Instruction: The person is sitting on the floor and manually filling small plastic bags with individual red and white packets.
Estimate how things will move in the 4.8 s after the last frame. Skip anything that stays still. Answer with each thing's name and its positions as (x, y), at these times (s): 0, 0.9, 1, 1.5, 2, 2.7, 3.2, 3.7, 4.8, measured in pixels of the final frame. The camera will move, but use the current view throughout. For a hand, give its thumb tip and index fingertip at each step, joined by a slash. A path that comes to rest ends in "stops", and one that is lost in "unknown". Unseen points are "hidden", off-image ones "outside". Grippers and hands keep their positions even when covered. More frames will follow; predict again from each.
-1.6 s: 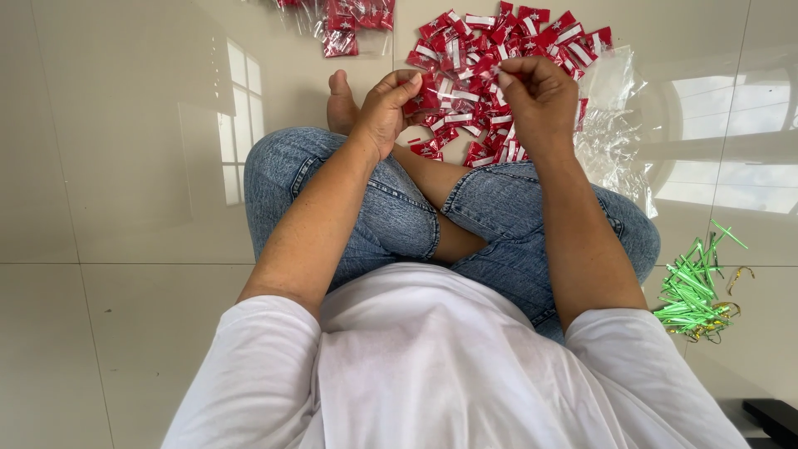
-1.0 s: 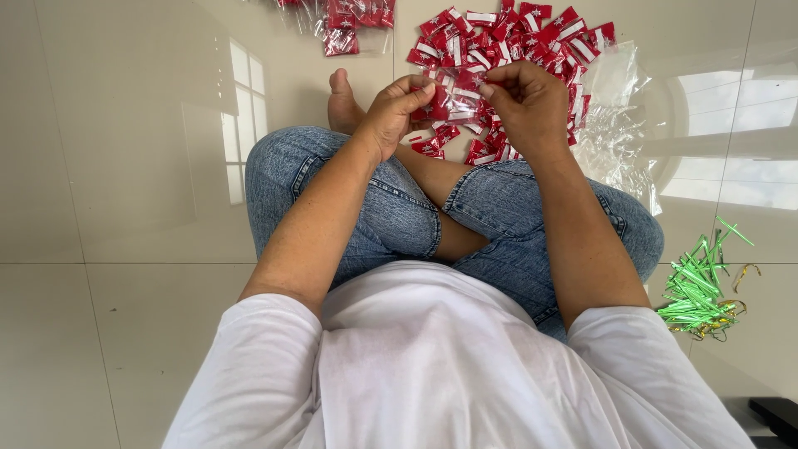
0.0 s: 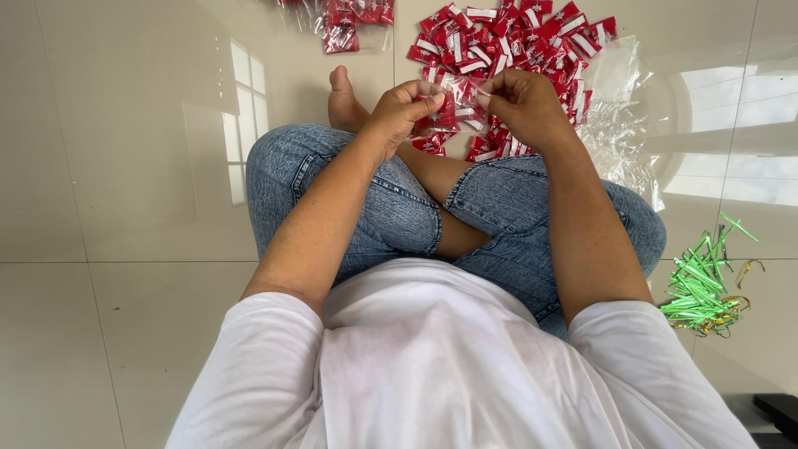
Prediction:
clear plastic bag of red packets: (451, 104) (452, 107) (448, 101) (447, 102) (448, 106) (451, 106) (451, 113) (445, 109) outside
left hand: (440, 102)/(442, 93) (440, 101)/(441, 96) (433, 95)/(436, 90) (438, 99)/(438, 92) (439, 100)/(439, 93) (444, 104)/(446, 97) (449, 112)/(450, 104) (441, 108)/(443, 106) (281, 11)/(265, 29)
right hand: (482, 103)/(481, 95) (483, 92)/(477, 86) (480, 100)/(481, 91) (466, 116)/(470, 116) (483, 98)/(485, 98) (474, 96)/(488, 69) (461, 100)/(470, 108) (461, 103)/(462, 110) (467, 127)/(463, 114)

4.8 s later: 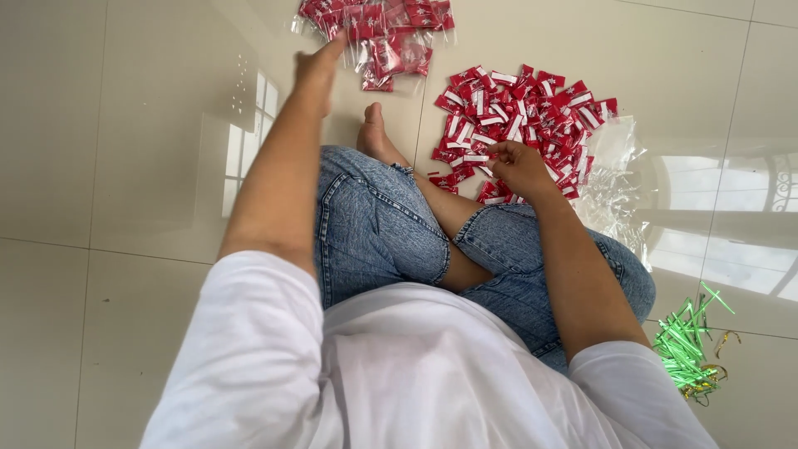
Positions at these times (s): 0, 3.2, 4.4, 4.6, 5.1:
small clear plastic bag: hidden (643, 200) (559, 294) (555, 300) (486, 196)
red and white packet: hidden hidden (480, 227) (480, 227) (465, 200)
left hand: (339, 41)/(319, 54) (592, 217)/(599, 173) (536, 302)/(553, 273) (529, 284)/(547, 282) (480, 152)/(498, 158)
right hand: (491, 166)/(489, 153) (664, 219)/(668, 216) (578, 324)/(578, 313) (552, 336)/(548, 306) (487, 282)/(482, 204)

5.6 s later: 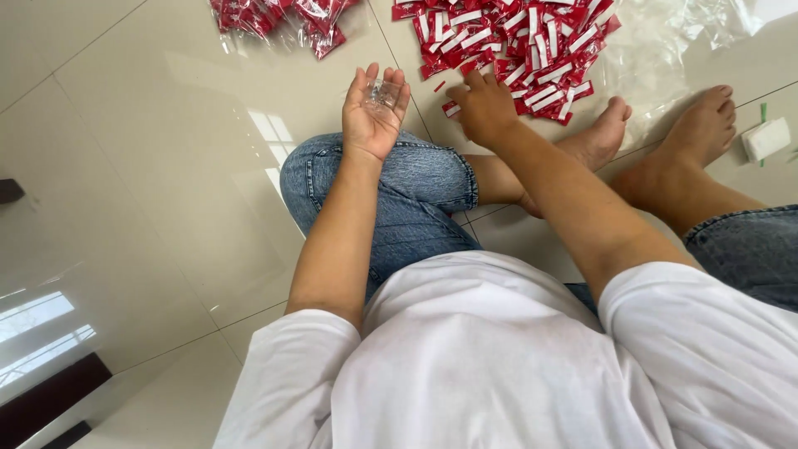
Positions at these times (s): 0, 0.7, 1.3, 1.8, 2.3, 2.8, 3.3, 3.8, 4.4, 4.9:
small clear plastic bag: (382, 95) (383, 94) (426, 100) (434, 105) (411, 93) (405, 91) (406, 92) (405, 87) (408, 89) (421, 93)
red and white packet: (454, 107) (409, 101) (431, 97) (431, 108) (416, 98) (407, 94) (406, 94) (406, 91) (409, 92) (423, 98)
red and white packet: hidden hidden hidden hidden hidden hidden hidden (500, 92) (441, 73) (440, 75)
left hand: (357, 74)/(372, 70) (352, 75)/(368, 69) (405, 101)/(398, 74) (414, 98)/(417, 87) (394, 85)/(397, 76) (382, 83)/(386, 75) (383, 82)/(388, 74) (381, 77)/(385, 73) (387, 83)/(392, 75) (404, 91)/(408, 78)
right hand: (461, 110)/(457, 94) (421, 109)/(416, 100) (446, 100)/(451, 93) (440, 114)/(446, 97) (476, 140)/(478, 128) (464, 73)/(459, 75) (468, 103)/(453, 81) (497, 97)/(498, 87) (452, 86)/(447, 72) (456, 88)/(457, 60)

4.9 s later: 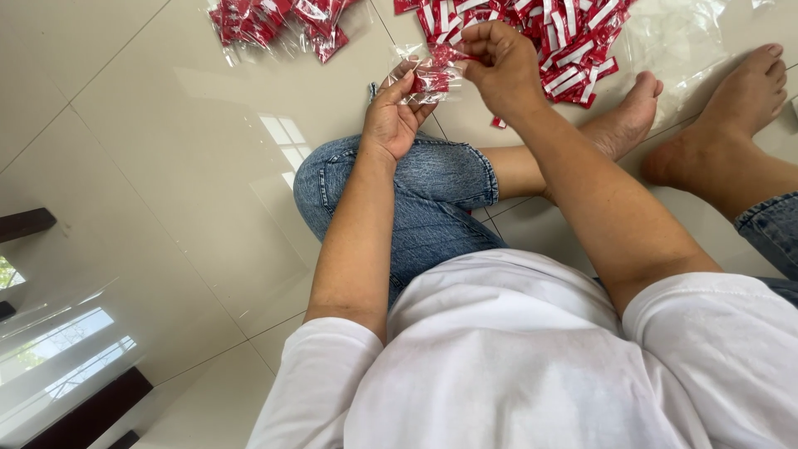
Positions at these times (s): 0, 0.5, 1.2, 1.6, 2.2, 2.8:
small clear plastic bag: (426, 76) (436, 77) (425, 72) (423, 68) (412, 70) (410, 68)
red and white packet: (429, 82) (440, 92) (427, 84) (424, 80) (414, 82) (412, 80)
red and white packet: (445, 55) (438, 71) (420, 67) (416, 64) (406, 66) (405, 63)
red and white packet: (499, 121) (499, 121) (499, 121) (493, 88) (482, 34) (449, 49)
right hand: (464, 68)/(463, 37) (466, 76)/(463, 36) (473, 79)/(472, 51) (510, 105)/(508, 86) (474, 46)/(479, 17) (468, 53)/(466, 45)

